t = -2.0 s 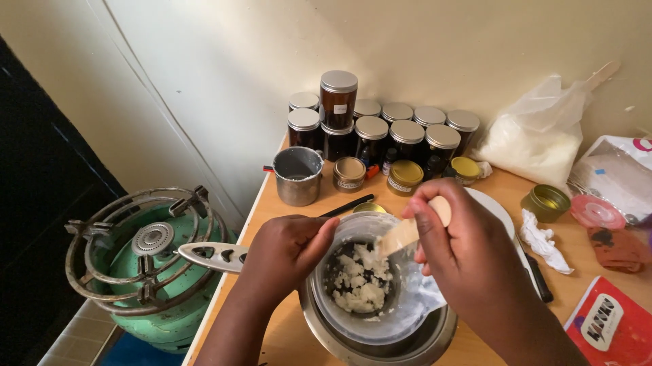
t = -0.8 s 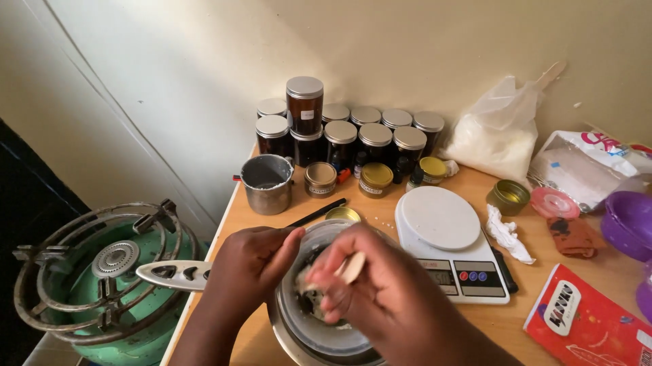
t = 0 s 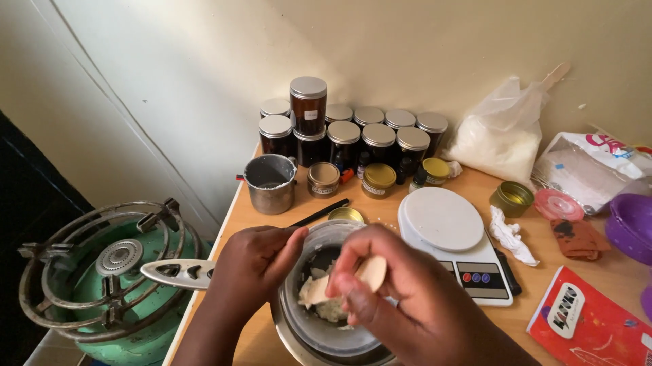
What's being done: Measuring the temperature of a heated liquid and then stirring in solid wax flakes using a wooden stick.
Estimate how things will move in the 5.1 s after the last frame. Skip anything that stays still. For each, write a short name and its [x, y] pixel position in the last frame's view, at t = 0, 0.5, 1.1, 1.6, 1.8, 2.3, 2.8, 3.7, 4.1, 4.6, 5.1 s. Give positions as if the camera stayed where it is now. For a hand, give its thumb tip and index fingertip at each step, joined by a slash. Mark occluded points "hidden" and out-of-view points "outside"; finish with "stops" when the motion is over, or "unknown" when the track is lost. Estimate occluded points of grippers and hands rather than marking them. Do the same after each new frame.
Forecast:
flat wooden stirring stick: [331, 287] [331, 278] [407, 213] [481, 193] [460, 207] [416, 209] [493, 211] [393, 227] [348, 256] [336, 279] [345, 275]
left hand: [307, 235]/[289, 263] [306, 234]/[290, 263] [307, 237]/[310, 248] [306, 238]/[310, 245] [306, 235]/[297, 258] [307, 235]/[293, 264] [305, 232]/[293, 260] [304, 232]/[305, 248] [304, 231]/[283, 262] [306, 233]/[298, 255] [308, 238]/[284, 268]
right hand: [344, 282]/[340, 284] [321, 259]/[310, 268] [434, 169]/[423, 173] [540, 137]/[528, 150] [551, 149]/[521, 165] [454, 172]/[437, 179] [567, 165]/[541, 168] [432, 205]/[411, 206] [346, 250]/[341, 258] [344, 276]/[339, 282] [334, 280]/[327, 257]

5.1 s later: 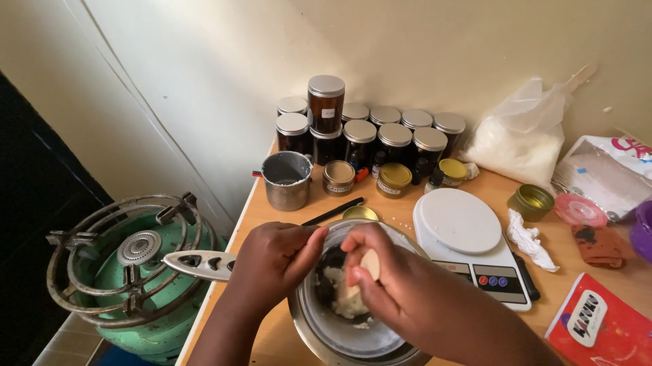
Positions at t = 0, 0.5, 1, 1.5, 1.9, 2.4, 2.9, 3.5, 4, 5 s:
flat wooden stirring stick: [365, 271] [367, 255] [360, 256] [367, 252] [375, 264] [362, 255] [378, 253] [382, 256] [366, 255] [367, 245]
left hand: [327, 234]/[303, 263] [328, 232]/[305, 259] [327, 231]/[301, 260] [327, 232]/[301, 262] [325, 229]/[300, 260] [325, 229]/[298, 261] [326, 230]/[309, 257] [325, 230]/[316, 251] [326, 230]/[300, 258] [326, 229]/[300, 260]
right hand: [354, 276]/[347, 253] [343, 264]/[366, 269] [336, 263]/[352, 268] [344, 258]/[360, 254] [355, 276]/[369, 273] [339, 266]/[360, 263] [352, 260]/[370, 265] [361, 253]/[381, 263] [340, 263]/[358, 269] [343, 251]/[355, 255]

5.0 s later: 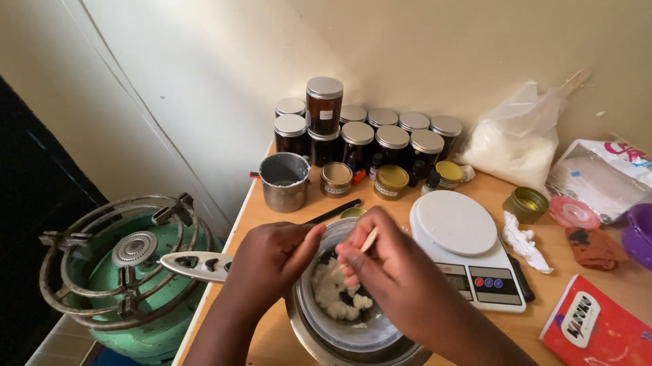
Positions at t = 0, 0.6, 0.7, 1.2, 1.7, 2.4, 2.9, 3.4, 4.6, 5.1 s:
flat wooden stirring stick: [365, 246] [372, 239] [368, 233] [362, 263] [355, 250] [361, 285] [345, 284] [364, 275] [357, 272] [345, 263]
left hand: [324, 231]/[297, 261] [321, 225]/[300, 259] [321, 224]/[300, 260] [320, 226]/[314, 252] [322, 229]/[317, 252] [323, 230]/[318, 252] [323, 230]/[305, 260] [322, 229]/[302, 258] [322, 232]/[303, 262] [323, 235]/[303, 264]
right hand: [341, 252]/[353, 256] [355, 241]/[370, 239] [357, 239]/[363, 234] [360, 233]/[353, 246] [355, 251]/[340, 238] [363, 259]/[351, 278] [349, 279]/[339, 291] [362, 254]/[353, 262] [352, 250]/[352, 264] [355, 240]/[343, 252]

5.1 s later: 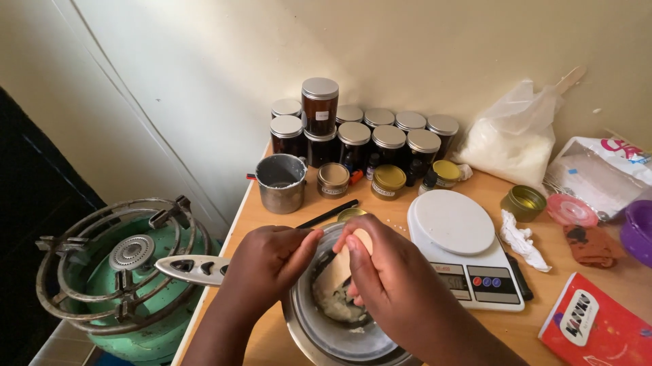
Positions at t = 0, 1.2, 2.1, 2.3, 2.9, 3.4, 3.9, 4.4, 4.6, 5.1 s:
flat wooden stirring stick: [341, 264] [350, 246] [340, 262] [341, 268] [374, 268] [372, 269] [359, 277] [350, 267] [365, 260] [344, 272]
clear plastic measuring jug: [346, 293] [346, 292] [346, 292] [346, 291] [351, 290] [350, 291] [348, 292] [348, 291] [348, 289] [349, 277]
left hand: [320, 236]/[301, 265] [320, 234]/[296, 264] [320, 236]/[302, 264] [320, 235]/[300, 265] [319, 233]/[301, 261] [318, 234]/[294, 264] [319, 233]/[301, 261] [317, 233]/[295, 262] [317, 232]/[298, 260] [313, 225]/[305, 253]
right hand: [352, 241]/[340, 253] [352, 243]/[343, 223] [339, 254]/[326, 254] [348, 246]/[338, 260] [373, 241]/[372, 251] [368, 240]/[369, 256] [353, 250]/[353, 264] [343, 257]/[354, 275] [371, 238]/[361, 246] [348, 242]/[343, 262]

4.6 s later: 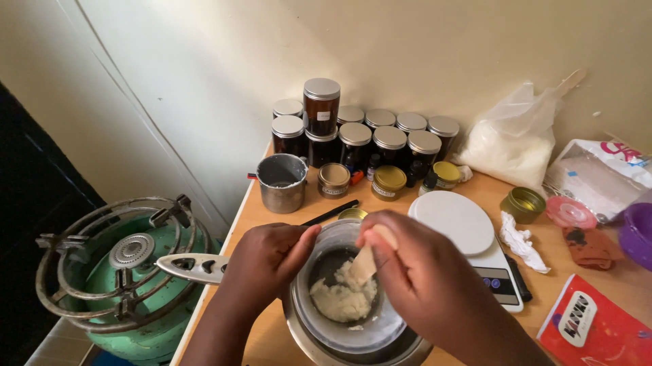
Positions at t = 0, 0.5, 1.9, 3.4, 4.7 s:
flat wooden stirring stick: [367, 259] [346, 272] [363, 259] [369, 245] [367, 264]
left hand: [318, 231]/[299, 260] [315, 224]/[305, 253] [319, 225]/[309, 256] [321, 227]/[322, 248] [319, 228]/[304, 259]
right hand: [373, 238]/[363, 246] [349, 241]/[344, 262] [364, 245]/[365, 258] [378, 244]/[364, 219] [376, 244]/[364, 248]

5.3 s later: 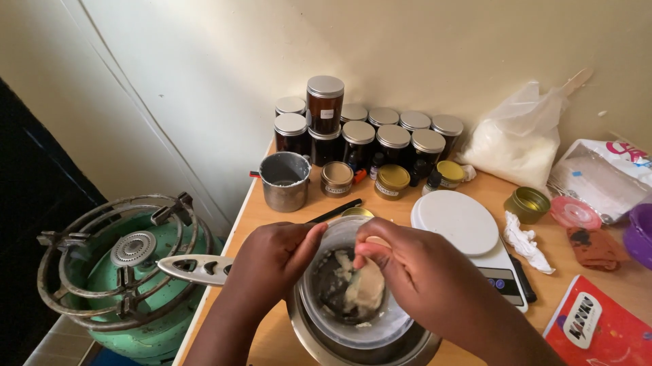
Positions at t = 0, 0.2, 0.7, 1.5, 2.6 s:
flat wooden stirring stick: [369, 274] [352, 267] [352, 257] [384, 270] [367, 268]
left hand: [325, 229]/[304, 260] [325, 232]/[318, 250] [325, 231]/[317, 253] [323, 230]/[321, 244] [326, 248]/[325, 216]
right hand: [373, 256]/[362, 257] [386, 268]/[357, 262] [370, 253]/[354, 262] [369, 257]/[372, 256] [364, 247]/[364, 232]

